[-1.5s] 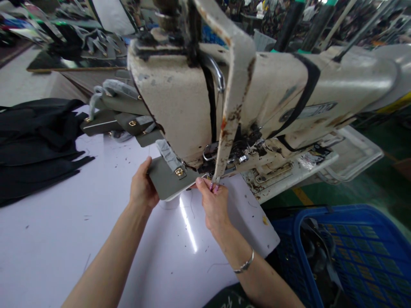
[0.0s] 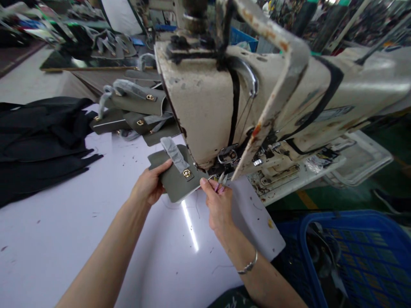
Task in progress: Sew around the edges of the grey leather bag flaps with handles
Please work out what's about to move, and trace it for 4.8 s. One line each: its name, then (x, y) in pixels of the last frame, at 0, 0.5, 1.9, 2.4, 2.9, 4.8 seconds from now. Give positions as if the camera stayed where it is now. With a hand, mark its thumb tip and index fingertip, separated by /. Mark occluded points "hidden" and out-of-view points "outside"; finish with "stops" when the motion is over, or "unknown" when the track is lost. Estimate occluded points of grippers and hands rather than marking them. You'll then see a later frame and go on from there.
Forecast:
grey leather bag flap with wrapped handle: (177, 171) (164, 162) (144, 184) (137, 207) (178, 199) (181, 194)
pink thread snips: (220, 184) (220, 184) (227, 185) (232, 181) (231, 183) hidden
grey leather bag flap with wrapped handle: (144, 136) (144, 136) (144, 136) (144, 136) (144, 136) (131, 148)
left hand: (173, 163)/(173, 161) (168, 159)/(163, 155) unknown
right hand: (203, 179)/(210, 194) (206, 177)/(205, 189) (210, 177)/(211, 184) (211, 177)/(215, 183) (213, 177)/(219, 192) unknown

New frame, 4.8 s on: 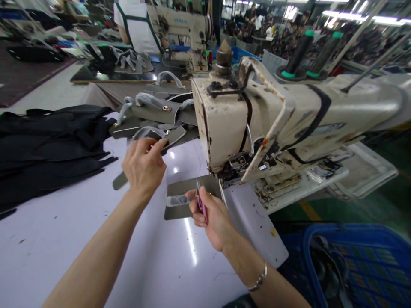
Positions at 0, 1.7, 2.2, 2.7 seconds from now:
grey leather bag flap with wrapped handle: (151, 152) (163, 160) stops

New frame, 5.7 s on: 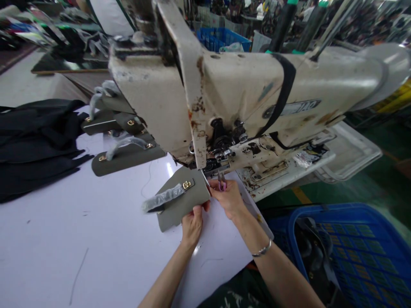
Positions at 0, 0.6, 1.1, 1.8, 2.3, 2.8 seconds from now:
grey leather bag flap with wrapped handle: (181, 197) (169, 201) (173, 198) (180, 196) (179, 196) (158, 199)
pink thread snips: (222, 182) (219, 180) (222, 180) (223, 182) (220, 193) (224, 191)
right hand: (201, 186)/(204, 193) (201, 185)/(204, 186) (201, 188)/(205, 186) (208, 183)/(212, 194) (206, 193)/(207, 202) (204, 192)/(209, 201)

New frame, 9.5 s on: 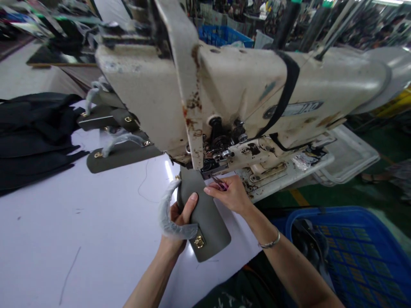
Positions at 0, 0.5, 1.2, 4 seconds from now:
grey leather bag flap with wrapped handle: (200, 214) (201, 204) (195, 196) (176, 186)
pink thread snips: (220, 184) (222, 178) hidden (213, 174)
left hand: (201, 195)/(199, 193) (195, 178)/(189, 177) (192, 168)/(186, 162) (184, 167)/(183, 160)
right hand: (205, 189)/(207, 194) (203, 186)/(206, 190) (201, 172)/(209, 183) (196, 171)/(198, 174)

